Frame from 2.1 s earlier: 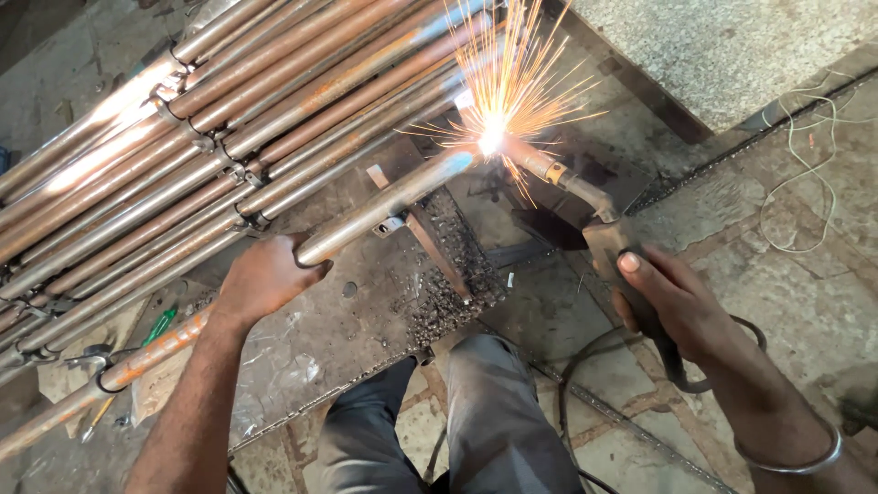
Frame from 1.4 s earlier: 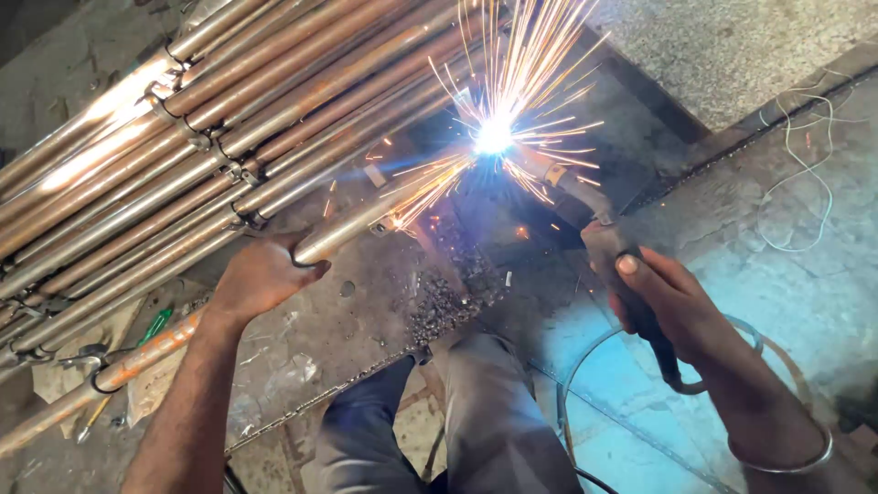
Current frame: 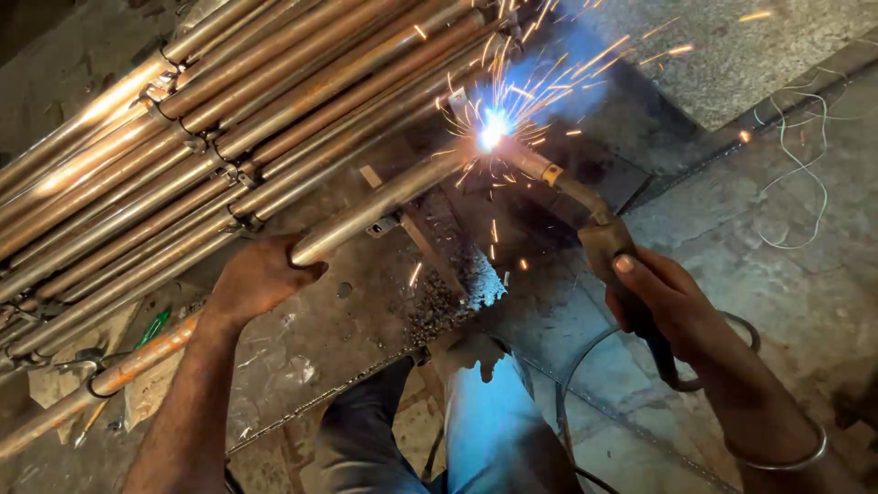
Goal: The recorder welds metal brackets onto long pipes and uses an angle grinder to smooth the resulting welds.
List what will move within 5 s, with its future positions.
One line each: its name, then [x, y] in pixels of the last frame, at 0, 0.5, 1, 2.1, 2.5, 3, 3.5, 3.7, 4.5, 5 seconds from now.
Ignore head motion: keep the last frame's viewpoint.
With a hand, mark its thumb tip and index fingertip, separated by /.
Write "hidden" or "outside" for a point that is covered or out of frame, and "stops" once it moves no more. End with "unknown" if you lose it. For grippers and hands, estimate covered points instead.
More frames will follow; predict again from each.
long steel pipe with brackets: [307, 250] [318, 241] [297, 269] [328, 261] [328, 258] [332, 257] [326, 251] [326, 249] [325, 255] [323, 256]
MIG welding torch: [606, 246] [623, 289] [610, 286] [522, 290] [521, 280] [515, 279] [503, 269] [504, 260] [506, 273] [510, 277]
left hand: [324, 271]/[305, 266] [341, 268]/[326, 252] [337, 260]/[318, 248] [347, 249]/[346, 241] [346, 246]/[347, 238] [366, 250]/[351, 237] [369, 246]/[349, 225] [370, 243]/[349, 225] [369, 248]/[346, 230] [368, 249]/[344, 233]
right hand: [623, 258]/[601, 275] [631, 319]/[616, 315] [612, 312]/[601, 307] [501, 320]/[526, 311] [502, 308]/[526, 301] [493, 305]/[522, 291] [482, 293]/[508, 280] [488, 288]/[513, 273] [486, 299]/[511, 279] [491, 303]/[519, 280]

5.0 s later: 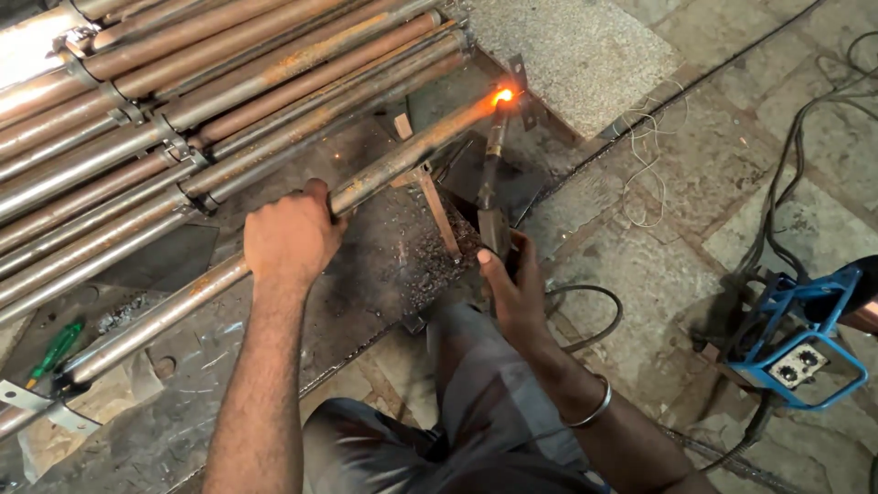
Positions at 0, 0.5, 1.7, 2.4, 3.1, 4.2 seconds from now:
MIG welding torch: [494, 229] [497, 227] [503, 233] [504, 230] [506, 230] [513, 233]
right hand: [485, 253]/[496, 235] [489, 249]/[498, 232] [500, 254]/[502, 236] [499, 251]/[505, 236] [507, 251]/[505, 236] [514, 252]/[514, 235]

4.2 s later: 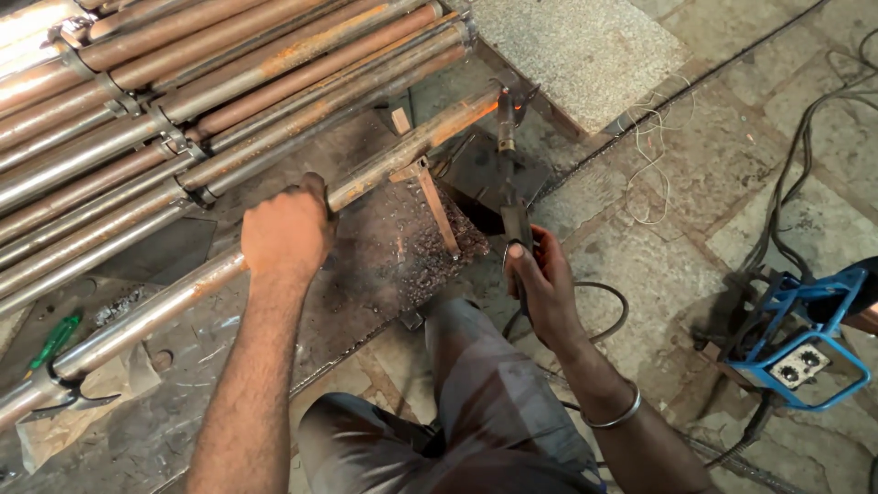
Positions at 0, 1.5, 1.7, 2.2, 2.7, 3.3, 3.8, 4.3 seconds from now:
long steel pipe with brackets: [285, 231] [278, 230] [276, 231] [275, 233] [273, 235] stops
left hand: [329, 217]/[308, 199] [323, 218]/[304, 206] [322, 219]/[305, 205] [322, 229]/[304, 208] [323, 224]/[305, 206] [321, 226]/[305, 211] [325, 230]/[309, 212] [327, 236]/[311, 220]
right hand: [516, 246]/[517, 228] [509, 248]/[509, 229] [506, 249]/[509, 233] [506, 249]/[507, 233] [505, 250]/[505, 235] stops

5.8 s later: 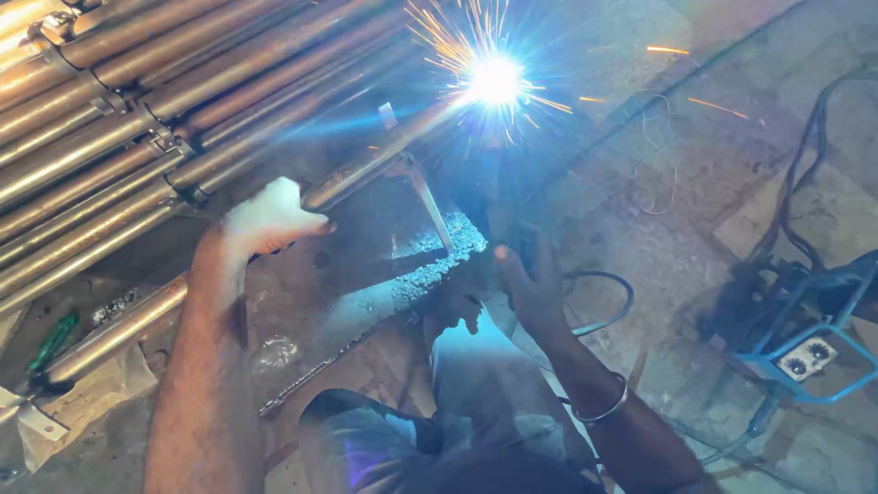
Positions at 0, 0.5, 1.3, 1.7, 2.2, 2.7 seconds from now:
left hand: [328, 229]/[301, 223] [329, 230]/[311, 223] [329, 224]/[312, 222] [330, 224]/[315, 217] [333, 221]/[317, 213] [331, 214]/[308, 185]

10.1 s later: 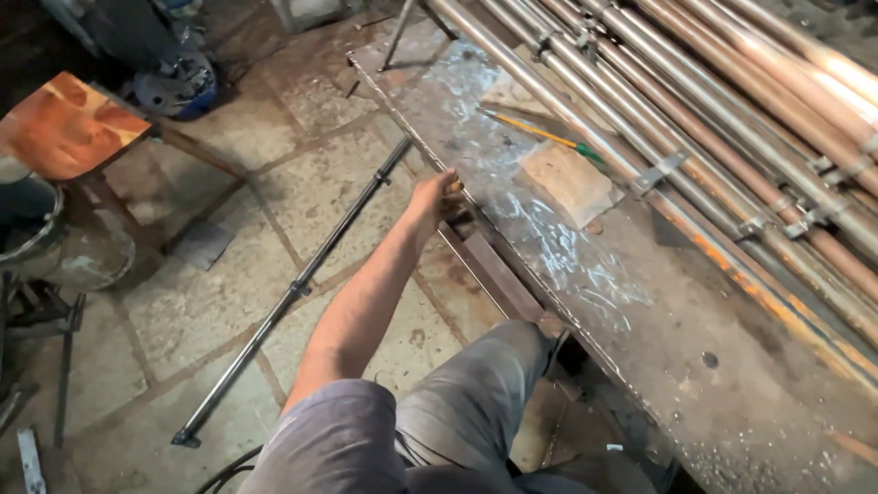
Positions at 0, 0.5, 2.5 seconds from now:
left hand: [452, 170]/[456, 184] [427, 245]/[433, 252] [508, 174]/[500, 176]

